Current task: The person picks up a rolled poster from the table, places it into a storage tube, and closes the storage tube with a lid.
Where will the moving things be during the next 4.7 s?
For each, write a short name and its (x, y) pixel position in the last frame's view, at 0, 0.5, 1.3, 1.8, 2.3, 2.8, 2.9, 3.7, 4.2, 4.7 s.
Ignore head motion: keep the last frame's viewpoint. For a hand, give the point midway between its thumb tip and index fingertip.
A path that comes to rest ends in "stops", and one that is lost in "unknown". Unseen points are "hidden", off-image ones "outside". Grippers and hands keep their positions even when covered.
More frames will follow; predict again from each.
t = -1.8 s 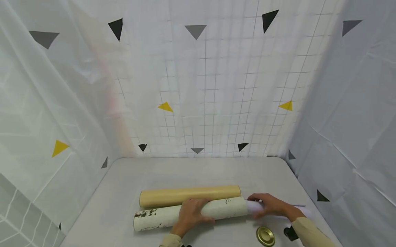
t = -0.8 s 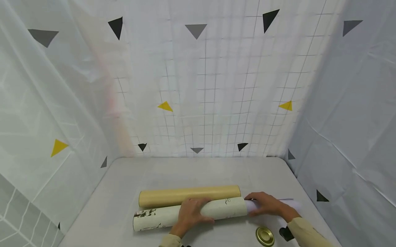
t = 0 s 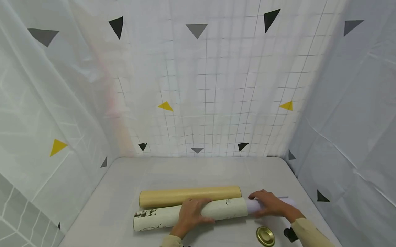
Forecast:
right hand: (255, 208) (258, 210) (248, 210) (257, 208) (256, 209) (249, 209) (248, 209) (247, 207) (244, 206) (243, 207)

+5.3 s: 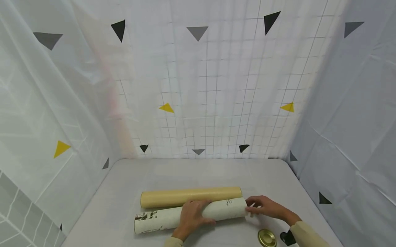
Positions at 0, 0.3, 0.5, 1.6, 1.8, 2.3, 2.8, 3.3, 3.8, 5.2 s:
round gold metal lid: (267, 238) (267, 238) (267, 238) (259, 227) (258, 225) (256, 220) (257, 211) (257, 213) (256, 212) (250, 208)
right hand: (248, 208) (257, 220) (260, 223) (261, 221) (261, 220) (261, 222) (259, 213) (256, 211) (255, 208) (248, 198)

